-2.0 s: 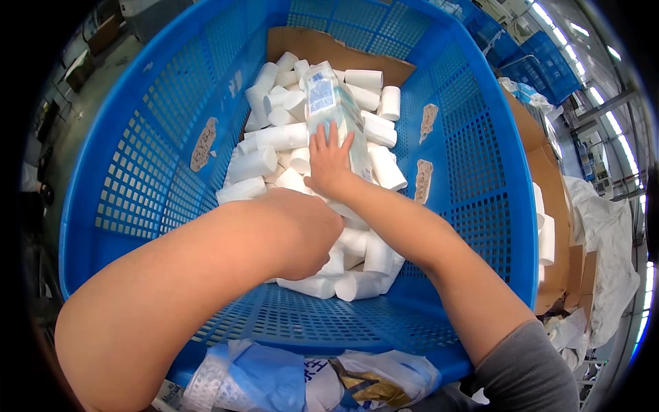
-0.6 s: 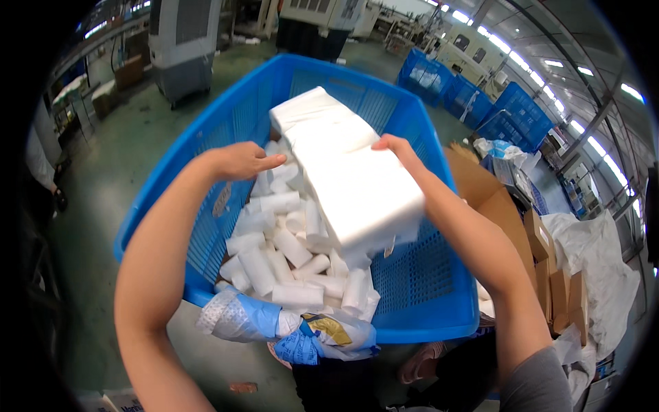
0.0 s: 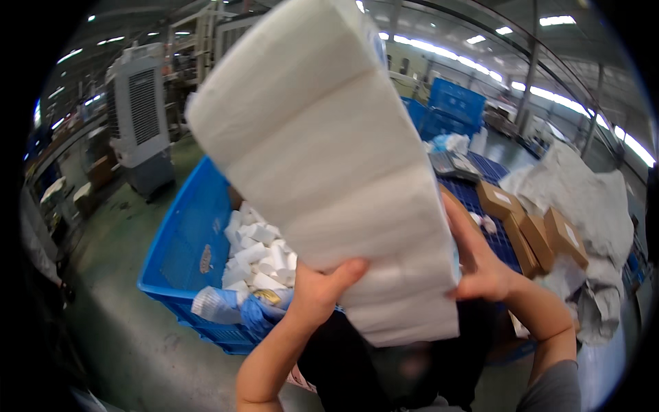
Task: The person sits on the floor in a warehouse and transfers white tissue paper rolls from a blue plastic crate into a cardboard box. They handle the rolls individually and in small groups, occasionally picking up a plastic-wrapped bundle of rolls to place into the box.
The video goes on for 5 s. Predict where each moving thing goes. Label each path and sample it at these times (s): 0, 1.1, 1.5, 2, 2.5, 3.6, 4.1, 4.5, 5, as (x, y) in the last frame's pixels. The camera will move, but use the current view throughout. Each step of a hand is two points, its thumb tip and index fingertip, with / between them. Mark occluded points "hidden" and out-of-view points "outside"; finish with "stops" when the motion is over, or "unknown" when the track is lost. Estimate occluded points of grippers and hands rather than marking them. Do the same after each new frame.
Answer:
printed plastic tissue roll pack: (335, 180) (444, 323) (448, 325) (448, 324) (447, 316) (445, 323) (442, 325) (447, 322) (440, 324)
left hand: (358, 264)/(345, 229) (408, 315)/(430, 303) (412, 315)/(436, 303) (426, 316)/(445, 311) (424, 313)/(448, 308) (416, 317)/(439, 313) (405, 318)/(431, 309) (408, 319)/(427, 303) (404, 319)/(424, 304)
right hand: (447, 295)/(436, 195) (451, 248)/(454, 254) (476, 342)/(480, 345) (478, 411)/outside (480, 360)/(483, 326) (477, 358)/(484, 324) (474, 359)/(486, 328) (478, 269)/(476, 271) (467, 363)/(473, 369)

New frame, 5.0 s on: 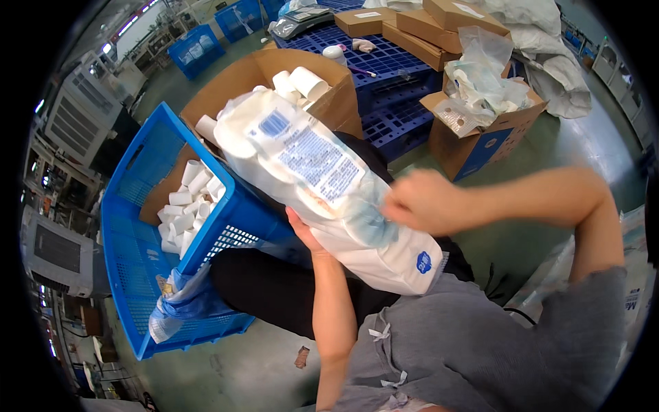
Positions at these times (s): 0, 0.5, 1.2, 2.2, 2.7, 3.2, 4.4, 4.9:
printed plastic tissue roll pack: (324, 191) (327, 187) (323, 186) (336, 186) (354, 170) (340, 172) (343, 179) (336, 177)
left hand: (285, 211)/(305, 176) (285, 209)/(307, 175) (285, 208)/(312, 176) (298, 199)/(326, 173) (388, 221)/(330, 178) (352, 188)/(313, 152) (312, 168)/(308, 160) (256, 193)/(255, 194)
right hand: (389, 218)/(407, 220) (397, 220)/(386, 185) (368, 204)/(364, 181) (388, 248)/(409, 231) (408, 259)/(422, 251) (394, 248)/(403, 240) (356, 132)/(338, 118) (384, 100)/(396, 103)

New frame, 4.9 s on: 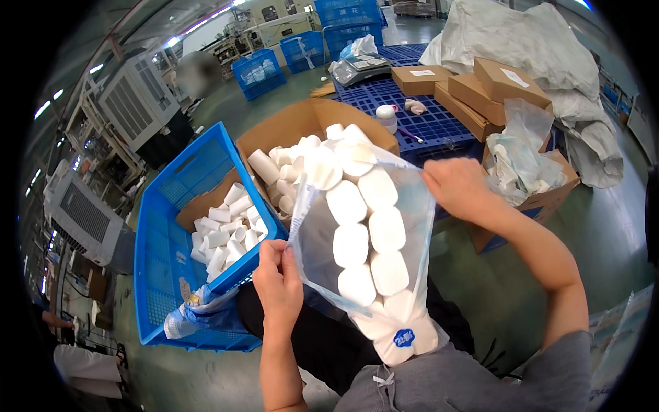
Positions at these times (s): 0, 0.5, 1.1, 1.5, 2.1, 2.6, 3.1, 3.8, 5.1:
printed plastic tissue roll pack: (366, 247) (365, 245) (376, 245) (382, 252) (395, 247) (391, 248) (375, 258) (390, 272) (369, 286)
bunch of white tissue rolls: (368, 227) (355, 221) (374, 218) (388, 222) (404, 217) (399, 217) (387, 245) (380, 265) (358, 289)
left hand: (295, 247)/(294, 247) (316, 191)/(308, 159) (331, 173)/(327, 165) (347, 216)/(343, 199) (383, 249)/(377, 221) (386, 261)/(377, 225) (347, 295)/(346, 266) (350, 328)/(342, 301) (350, 341)/(351, 323)
right hand: (420, 182)/(431, 186) (384, 162)/(368, 135) (373, 143)/(366, 146) (394, 185)/(386, 183) unknown

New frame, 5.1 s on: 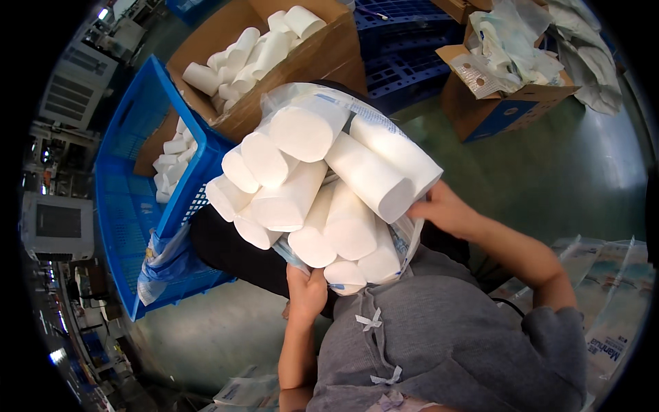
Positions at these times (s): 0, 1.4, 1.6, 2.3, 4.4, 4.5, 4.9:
printed plastic tissue roll pack: (335, 185) (187, 25) (181, 30) (179, 31) hidden hidden (539, 49)
bunch of white tissue rolls: (321, 191) (235, 47) (219, 37) hidden (243, 56) stops
left hand: (323, 258)/(320, 236) (168, 78)/(182, 77) (211, 87)/(165, 85) (173, 25)/(169, 31) (204, 128)/(206, 130) (204, 131)/(206, 134) (307, 189)/(299, 168)
right hand: (409, 212)/(395, 177) (253, 19)/(264, 2) (282, 44)/(279, 21) (282, 25)/(279, 1) (485, 53)/(476, 43) (479, 56)/(470, 45) (424, 241)/(422, 236)

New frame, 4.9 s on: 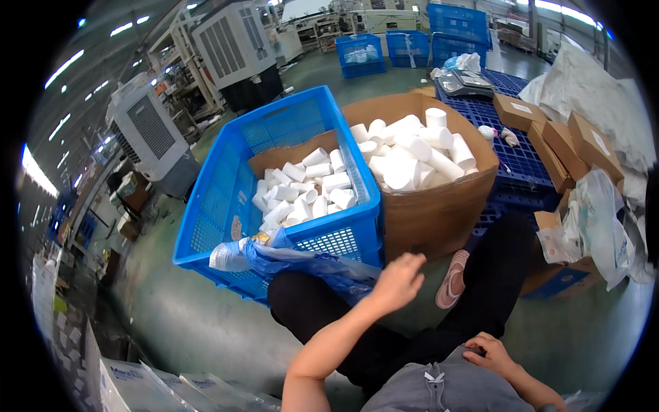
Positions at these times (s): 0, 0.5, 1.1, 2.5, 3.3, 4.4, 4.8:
left hand: (418, 277)/(421, 259) (432, 297)/(434, 287) (425, 300)/(427, 290) (412, 313)/(412, 308) (451, 317)/(455, 308) (407, 328)/(406, 329) (433, 313)/(432, 308)
right hand: (469, 354)/(469, 350) (484, 375)/(480, 378) (483, 359)/(480, 361) (477, 353)/(474, 352) (491, 351)/(493, 351) (415, 269)/(400, 263) (386, 242)/(375, 237)

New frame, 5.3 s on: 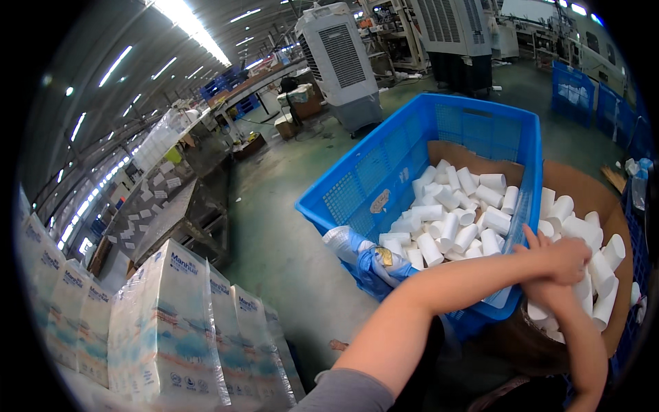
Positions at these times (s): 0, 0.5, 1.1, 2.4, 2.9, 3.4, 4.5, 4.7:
left hand: (571, 269)/(568, 258) (538, 229)/(530, 220) (501, 232)/(496, 228) (543, 233)/(540, 220) (546, 233)/(554, 202) (544, 233)/(555, 206) (531, 218)/(552, 193) (532, 218)/(553, 193)
right hand: (511, 266)/(506, 246) (521, 235)/(519, 221) (528, 229)/(528, 235) (523, 235)/(522, 237) (525, 234)/(522, 235) (527, 234)/(523, 232) (541, 204)/(551, 190) (543, 203)/(547, 189)

